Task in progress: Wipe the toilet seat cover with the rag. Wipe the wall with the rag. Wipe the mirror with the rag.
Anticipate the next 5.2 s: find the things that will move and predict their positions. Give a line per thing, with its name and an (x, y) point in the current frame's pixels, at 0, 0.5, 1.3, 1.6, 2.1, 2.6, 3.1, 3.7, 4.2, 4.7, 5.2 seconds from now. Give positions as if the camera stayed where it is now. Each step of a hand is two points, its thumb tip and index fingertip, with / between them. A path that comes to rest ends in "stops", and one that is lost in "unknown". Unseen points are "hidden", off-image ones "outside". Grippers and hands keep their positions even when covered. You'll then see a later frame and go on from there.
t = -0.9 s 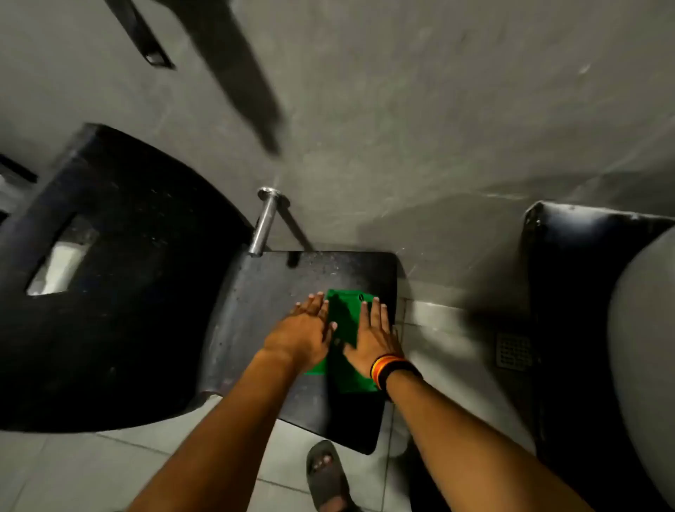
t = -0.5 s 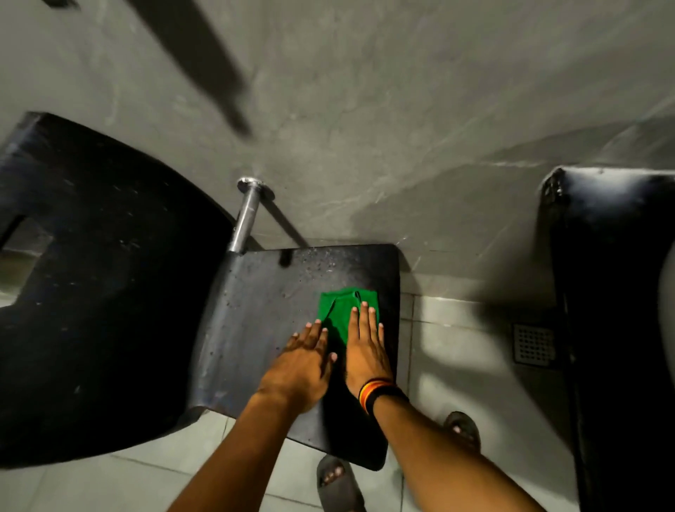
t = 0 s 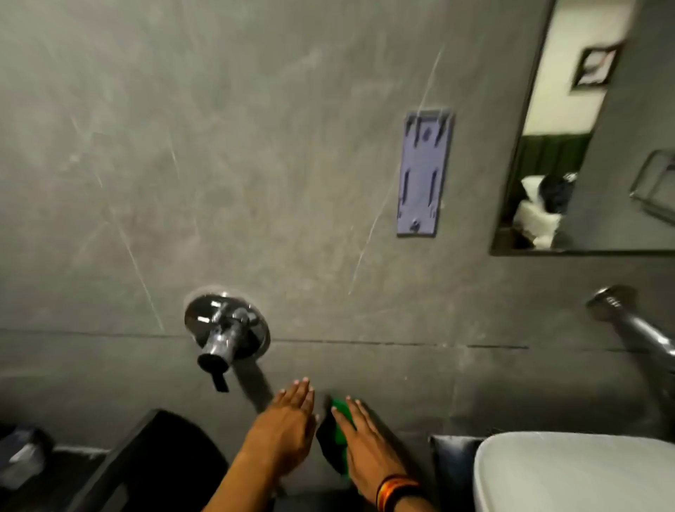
green rag: (336, 433) (439, 143) (508, 224) (581, 65) outside outside outside (631, 169) outside outside (507, 32)
left hand: (317, 409)/(313, 379) (393, 143)/(387, 101) (425, 71)/(429, 6) (420, 92)/(422, 25) (409, 103)/(411, 48) (412, 105)/(411, 51) (409, 107)/(413, 46) (409, 106)/(413, 46) (408, 107)/(415, 46) (415, 107)/(419, 51) (364, 136)/(366, 70)
right hand: (353, 444)/(332, 400) (481, 131)/(448, 71) (481, 255)/(503, 254) (540, 86)/(563, 61) outside outside outside (606, 173)/(620, 191) outside outside (505, 81)/outside

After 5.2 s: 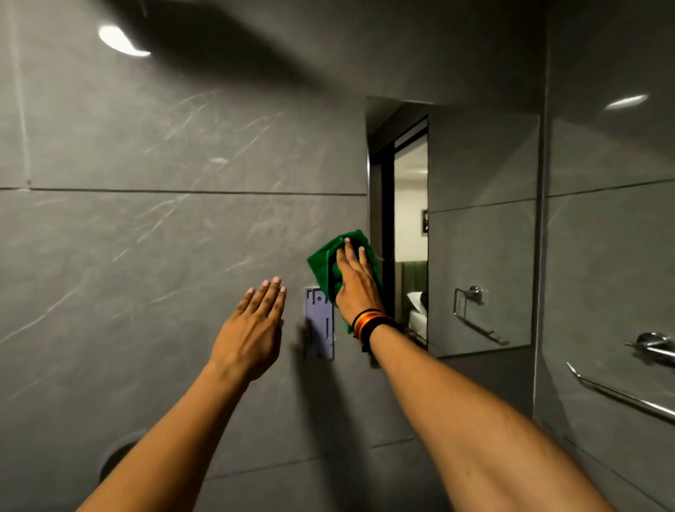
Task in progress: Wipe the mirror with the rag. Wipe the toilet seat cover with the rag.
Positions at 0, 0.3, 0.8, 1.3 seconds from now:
green rag: (344, 270) (321, 301) (299, 500) outside
left hand: (280, 317)/(280, 282) (279, 336)/(277, 302) outside/(260, 490) outside
right hand: (349, 285)/(341, 245) (331, 319)/(323, 277) outside/(309, 477) outside

